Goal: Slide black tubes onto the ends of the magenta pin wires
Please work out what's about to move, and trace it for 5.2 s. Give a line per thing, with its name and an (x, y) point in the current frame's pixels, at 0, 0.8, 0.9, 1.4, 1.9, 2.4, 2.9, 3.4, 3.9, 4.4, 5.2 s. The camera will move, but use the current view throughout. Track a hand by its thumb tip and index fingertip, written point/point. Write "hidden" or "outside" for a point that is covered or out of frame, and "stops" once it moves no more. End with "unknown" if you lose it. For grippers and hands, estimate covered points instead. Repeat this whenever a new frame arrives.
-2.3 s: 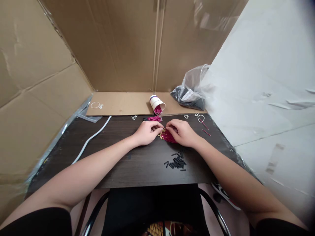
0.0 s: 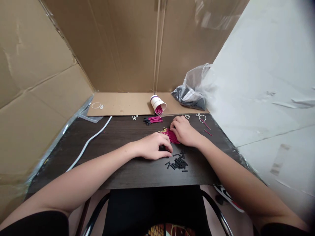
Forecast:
magenta pin wire: hidden (170, 124) (170, 123) (171, 122) (170, 124) (170, 125) (169, 128) (169, 128) (168, 128) (168, 129) (159, 118)
small black tube: hidden hidden (177, 157) (170, 137) (163, 124) (164, 125) (166, 127) (166, 127) (166, 128) (166, 128) hidden
left hand: (172, 155)/(173, 156) (176, 160)/(180, 158) (175, 158)/(177, 159) (170, 137)/(170, 139) (163, 125)/(162, 126) (165, 126)/(164, 127) (165, 128)/(165, 129) (166, 129)/(166, 130) (166, 129)/(165, 130) (165, 129)/(165, 130) (153, 119)/(153, 121)
right hand: (172, 128)/(172, 130) (172, 124)/(169, 125) (172, 124)/(169, 125) (173, 122)/(171, 124) (172, 124)/(171, 127) (172, 125)/(171, 128) (171, 128)/(170, 130) (170, 128)/(170, 131) (170, 128)/(169, 131) (170, 128)/(168, 131) (174, 123)/(177, 111)

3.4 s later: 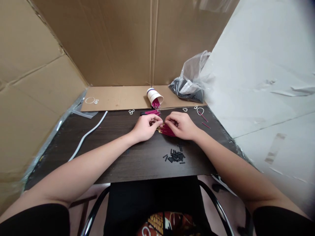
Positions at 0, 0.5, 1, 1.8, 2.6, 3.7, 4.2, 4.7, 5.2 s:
magenta pin wire: (165, 122) (165, 122) (165, 122) (155, 112) hidden hidden hidden hidden hidden
magenta pin wire: hidden hidden hidden hidden hidden (174, 111) (170, 117) (168, 119) (167, 121)
small black tube: hidden hidden hidden hidden hidden (172, 151) (160, 116) (162, 118) (163, 121)
left hand: (163, 122)/(163, 124) (162, 123)/(162, 124) (162, 123)/(162, 124) (150, 113)/(150, 115) (150, 114)/(150, 115) (171, 151)/(172, 155) (160, 118)/(159, 118) (161, 120)/(160, 121) (162, 121)/(162, 122)
right hand: (167, 122)/(166, 125) (167, 122)/(166, 125) (167, 122)/(165, 125) (171, 116)/(173, 104) (178, 121)/(179, 122) (174, 111)/(173, 114) (171, 117)/(170, 119) (170, 119)/(168, 122) (169, 120)/(168, 123)

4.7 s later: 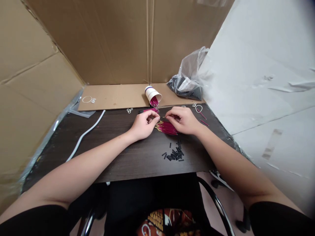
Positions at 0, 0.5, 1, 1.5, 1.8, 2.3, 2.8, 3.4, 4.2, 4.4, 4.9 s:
magenta pin wire: (166, 117) (165, 119) (164, 119) (164, 119) (161, 113) (152, 111) hidden hidden hidden hidden hidden
small black tube: (160, 117) (161, 119) (161, 119) (161, 119) (154, 113) (143, 111) hidden hidden hidden hidden hidden
left hand: (159, 119)/(159, 119) (161, 119)/(160, 120) (161, 120)/(160, 121) (161, 120)/(160, 121) (153, 114)/(153, 116) (145, 113)/(144, 114) (144, 114)/(142, 114) (172, 139)/(174, 137) (168, 136)/(169, 136) (169, 138)/(170, 138) (160, 116)/(160, 117)
right hand: (168, 117)/(167, 120) (167, 119)/(166, 121) (166, 119)/(165, 122) (165, 120)/(165, 122) (170, 114)/(170, 104) (177, 121)/(178, 120) (177, 120)/(178, 122) (173, 114)/(170, 114) (171, 115)/(169, 118) (172, 115)/(170, 117) (169, 114)/(167, 115)

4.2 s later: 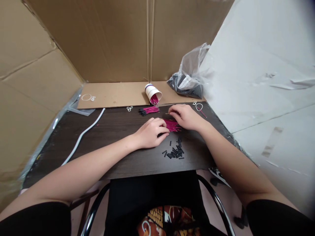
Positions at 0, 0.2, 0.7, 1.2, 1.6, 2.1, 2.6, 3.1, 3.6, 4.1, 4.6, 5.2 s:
magenta pin wire: (171, 114) (171, 114) (168, 111) (167, 114) (166, 115) (166, 116) (165, 117) (165, 117) (164, 117) (154, 108) (153, 109) hidden
small black tube: hidden hidden (159, 113) (161, 114) (161, 115) (163, 116) (162, 117) (162, 117) (162, 117) (146, 108) hidden hidden
left hand: (168, 134)/(169, 134) (169, 136)/(170, 136) (160, 113)/(160, 115) (160, 115)/(161, 113) (160, 116)/(161, 115) (162, 118)/(163, 117) (162, 118)/(163, 117) (163, 117)/(163, 117) (162, 118)/(162, 117) (147, 109)/(147, 111) (143, 110)/(142, 112) (166, 131)/(170, 131)
right hand: (171, 113)/(170, 116) (172, 113)/(170, 115) (169, 112)/(167, 113) (168, 114)/(167, 115) (168, 115)/(167, 117) (166, 117)/(166, 119) (165, 117)/(165, 120) (166, 117)/(164, 120) (165, 117)/(165, 120) (172, 114)/(174, 103) (177, 119)/(178, 120) (174, 112)/(173, 112)

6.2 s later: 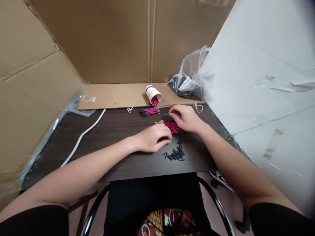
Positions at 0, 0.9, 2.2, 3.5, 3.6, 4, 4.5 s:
magenta pin wire: (169, 114) (167, 117) (165, 119) (163, 114) (163, 113) (152, 111) (152, 111)
small black tube: (170, 142) (162, 117) (163, 119) (156, 114) (156, 113) (144, 111) hidden
left hand: (170, 141)/(171, 143) (161, 118)/(161, 119) (162, 121)/(162, 118) (156, 116)/(156, 115) (156, 115)/(156, 115) (143, 113)/(143, 112) (143, 115)/(142, 114)
right hand: (170, 114)/(171, 116) (168, 117)/(168, 120) (167, 119)/(166, 121) (168, 114)/(168, 116) (168, 114)/(168, 115) (170, 115)/(171, 107) (172, 121)/(172, 122)

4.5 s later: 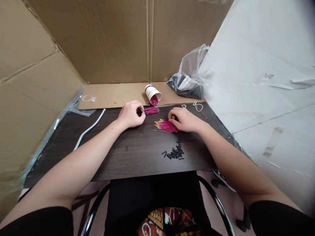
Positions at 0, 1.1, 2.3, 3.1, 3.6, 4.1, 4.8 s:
magenta pin wire: hidden (168, 111) (166, 114) (164, 115) (163, 116) (163, 115) (152, 110)
small black tube: (164, 153) (165, 151) (158, 115) (159, 116) (160, 117) (157, 116) (143, 111)
left hand: (143, 114)/(142, 113) (165, 151)/(166, 153) (158, 117)/(158, 116) (158, 117)/(158, 117) (159, 118)/(160, 118) (157, 117)/(157, 117) (144, 111)/(145, 112)
right hand: (172, 120)/(172, 121) (171, 110)/(168, 113) (168, 113)/(166, 116) (167, 115)/(165, 118) (165, 116)/(164, 119) (165, 117)/(163, 115) (167, 121)/(166, 122)

